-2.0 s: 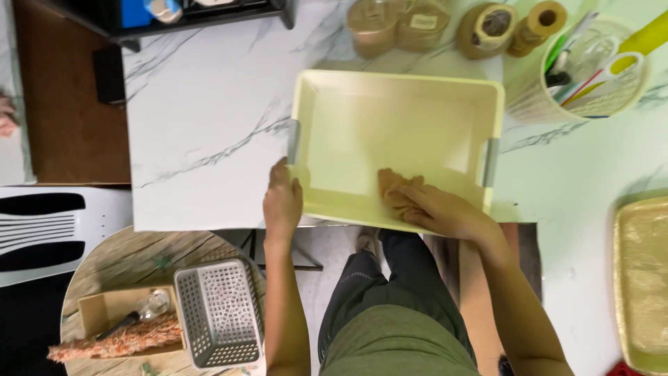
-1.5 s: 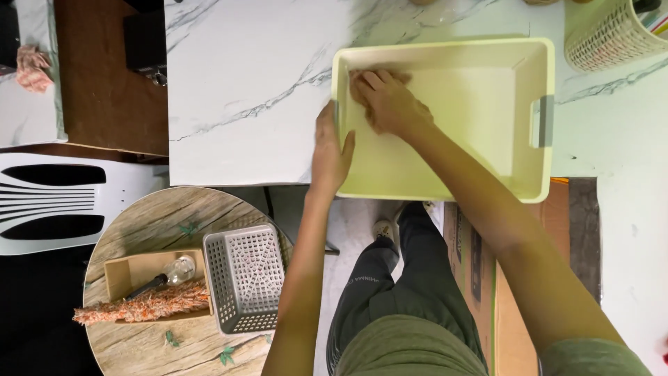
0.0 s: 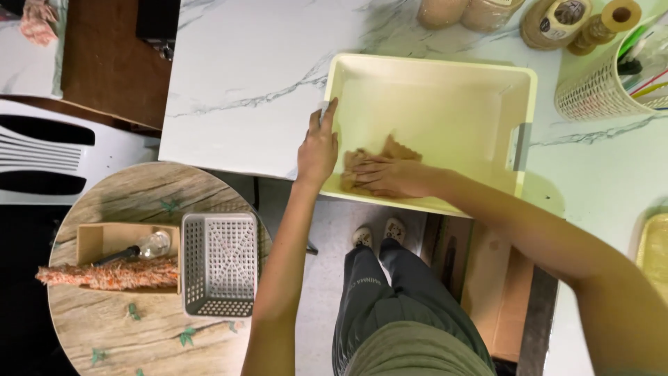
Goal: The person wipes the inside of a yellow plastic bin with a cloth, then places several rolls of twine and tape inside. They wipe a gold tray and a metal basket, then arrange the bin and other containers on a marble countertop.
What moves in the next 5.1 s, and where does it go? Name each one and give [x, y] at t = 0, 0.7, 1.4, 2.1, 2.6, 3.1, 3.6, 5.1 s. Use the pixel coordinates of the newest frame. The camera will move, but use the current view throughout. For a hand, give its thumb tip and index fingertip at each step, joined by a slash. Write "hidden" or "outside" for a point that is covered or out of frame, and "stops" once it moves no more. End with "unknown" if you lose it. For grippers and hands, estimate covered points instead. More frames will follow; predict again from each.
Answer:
yellow plastic bin: [428, 136] [424, 133] [409, 128] [418, 121] [425, 127] [428, 124] [427, 136] [480, 173]
brown cloth: [378, 167] [374, 161] [389, 121] [440, 149] [420, 128] [398, 164] [452, 184] [354, 175]
left hand: [334, 135]/[332, 98] [342, 132]/[326, 102] [331, 151]/[322, 103] [350, 132]/[333, 93] [356, 131]/[337, 86] [332, 126]/[346, 102] [333, 123]/[352, 109] [346, 158]/[335, 122]
right hand: [372, 195]/[361, 189] [354, 184]/[340, 169] [379, 118]/[380, 88] [443, 153]/[467, 122] [382, 142]/[401, 110] [403, 189]/[388, 173] [445, 185]/[450, 186] [346, 202]/[348, 185]

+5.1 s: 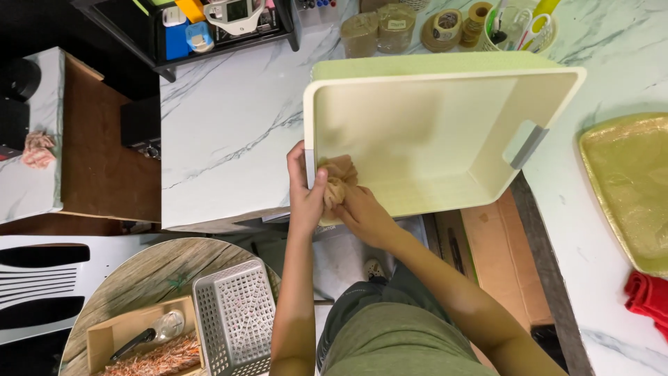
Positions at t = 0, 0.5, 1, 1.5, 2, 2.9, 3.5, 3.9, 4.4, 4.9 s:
yellow plastic bin: [433, 141] [423, 140] [430, 148] [393, 177] [385, 167] [334, 138] [334, 150] [311, 145] [288, 142] [286, 145]
brown cloth: [337, 182] [425, 169] [364, 118] [387, 144] [412, 172] [442, 175] [421, 171] [390, 160] [381, 160] [460, 127]
left hand: [324, 166]/[306, 141] [344, 169]/[325, 139] [354, 174]/[330, 141] [327, 198]/[308, 167] [317, 190]/[296, 160] [252, 214]/[225, 191] [262, 184]/[258, 169] [231, 183]/[242, 178] [236, 193]/[230, 183] [351, 146]/[357, 139]
right hand: [338, 206]/[335, 192] [426, 175]/[431, 167] [352, 143]/[352, 125] [407, 138]/[408, 128] [430, 178]/[432, 165] [451, 191]/[452, 171] [424, 157]/[428, 154] [394, 144]/[401, 145] [388, 148]/[394, 136] [452, 139]/[464, 124]

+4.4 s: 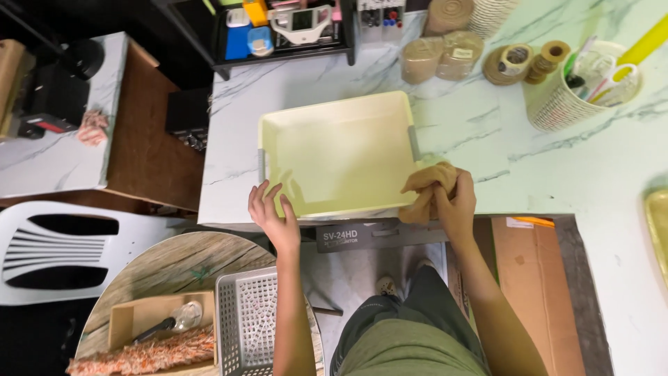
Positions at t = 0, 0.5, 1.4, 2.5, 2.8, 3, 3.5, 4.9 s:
yellow plastic bin: [338, 157] [332, 166] [414, 144] stops
brown cloth: [428, 192] [518, 172] [527, 157] stops
plastic-wrapped twine roll: [421, 60] [421, 60] [421, 60] [369, 99] [301, 141] [293, 142] [317, 130] [363, 102]
plastic-wrapped twine roll with label: [459, 55] [459, 55] [459, 55] [401, 104] [332, 134] [326, 134] [344, 124] [392, 105]
burlap ribbon roll: [449, 16] [449, 16] [449, 16] [449, 16] [449, 16] [449, 16] [449, 16] [438, 27]
left hand: [282, 197]/[279, 187] [404, 174]/[411, 168] [480, 100]/[484, 85] [383, 110]/[374, 63] [314, 156]/[284, 115] [299, 164]/[264, 118] [322, 146]/[298, 111] [389, 98]/[384, 66]
right hand: [439, 182]/[446, 172] [505, 185]/[520, 173] [538, 137]/[558, 106] [405, 114]/[397, 68] [331, 147]/[317, 113] [321, 150]/[311, 119] [337, 136]/[331, 107] [446, 44]/outside

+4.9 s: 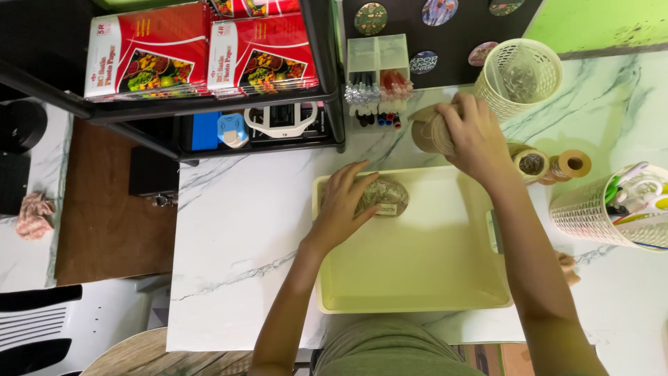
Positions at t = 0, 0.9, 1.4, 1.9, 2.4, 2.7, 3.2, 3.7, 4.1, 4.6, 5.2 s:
burlap ribbon roll: [438, 129] [363, 249] [346, 254] [337, 254] [335, 249] [351, 240] [357, 237] stops
unwrapped jute twine roll: [521, 162] [521, 162] [521, 162] [521, 162] [521, 162] [521, 162] [521, 162] [503, 168] [476, 188] [430, 204] [438, 213]
left hand: [380, 210]/[375, 174] [338, 247]/[346, 225] [353, 283]/[332, 233] [341, 281]/[322, 228] [340, 271]/[326, 220] [351, 268]/[345, 210] [469, 229]/[487, 199] [493, 179]/[498, 144] [450, 181]/[457, 160] [395, 225]/[432, 166] [426, 193]/[427, 188]
right hand: [447, 149]/[438, 107] [380, 265]/[356, 240] [348, 277]/[334, 225] [353, 273]/[326, 234] [341, 271]/[332, 227] [369, 266]/[366, 221] [514, 204]/[536, 165] [502, 179]/[506, 150] [480, 212]/[470, 161] [439, 216]/[434, 183] [435, 236]/[437, 196]

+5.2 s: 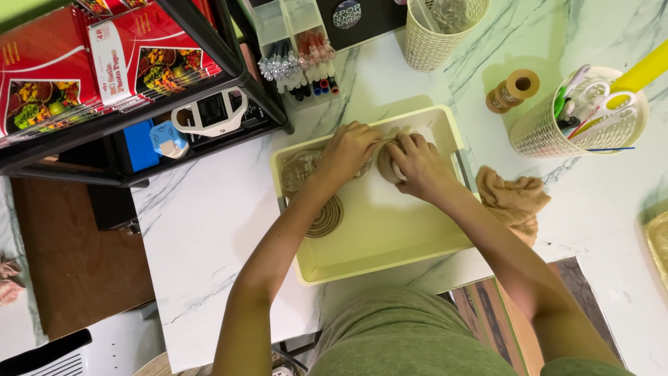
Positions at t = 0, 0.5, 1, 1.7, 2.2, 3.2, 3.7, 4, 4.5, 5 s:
unwrapped jute twine roll: [395, 162] [407, 170] [403, 171] [401, 157] [389, 153] [382, 158] [389, 147] [388, 147] [381, 152] [379, 151]
cream masking tape roll: hidden [420, 174] [418, 172] [412, 161] [405, 159] [393, 155] [421, 125] [420, 125] [410, 129] [409, 131]
left hand: [378, 146]/[377, 140] [390, 154]/[393, 145] [384, 156]/[383, 150] [383, 166]/[381, 153] [393, 192]/[376, 149] [373, 181]/[369, 144] [407, 208]/[415, 179] [401, 196]/[405, 173] [403, 197]/[402, 177] [408, 191]/[405, 174]
right hand: [403, 185]/[390, 145] [419, 194]/[397, 148] [411, 196]/[397, 151] [404, 182]/[398, 130] [380, 173]/[398, 141] [396, 175]/[396, 141] [427, 137]/[424, 129] [425, 136]/[420, 129] [411, 136]/[406, 123] [409, 146]/[408, 127]

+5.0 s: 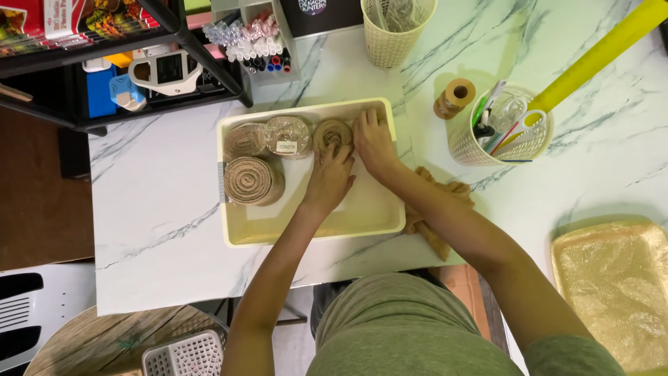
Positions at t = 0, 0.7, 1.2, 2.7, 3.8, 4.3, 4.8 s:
cream masking tape roll: [365, 123] [379, 126] [379, 126] [379, 126] [377, 127] [357, 133] [375, 167]
stack of brown tape rolls: [455, 98] [455, 98] [464, 97] [383, 143] [381, 150] [376, 119] [372, 117]
left hand: [352, 179]/[351, 162] [449, 124]/[476, 75] [458, 111]/[481, 81] [376, 168]/[375, 120] [373, 139]/[373, 129] [353, 149]/[346, 138] [367, 181]/[369, 177]
right hand: [363, 137]/[364, 119] [437, 157]/[446, 124] [436, 158]/[439, 132] [398, 162]/[397, 138] [383, 172]/[372, 149] [371, 130]/[365, 107] [377, 126]/[367, 104]

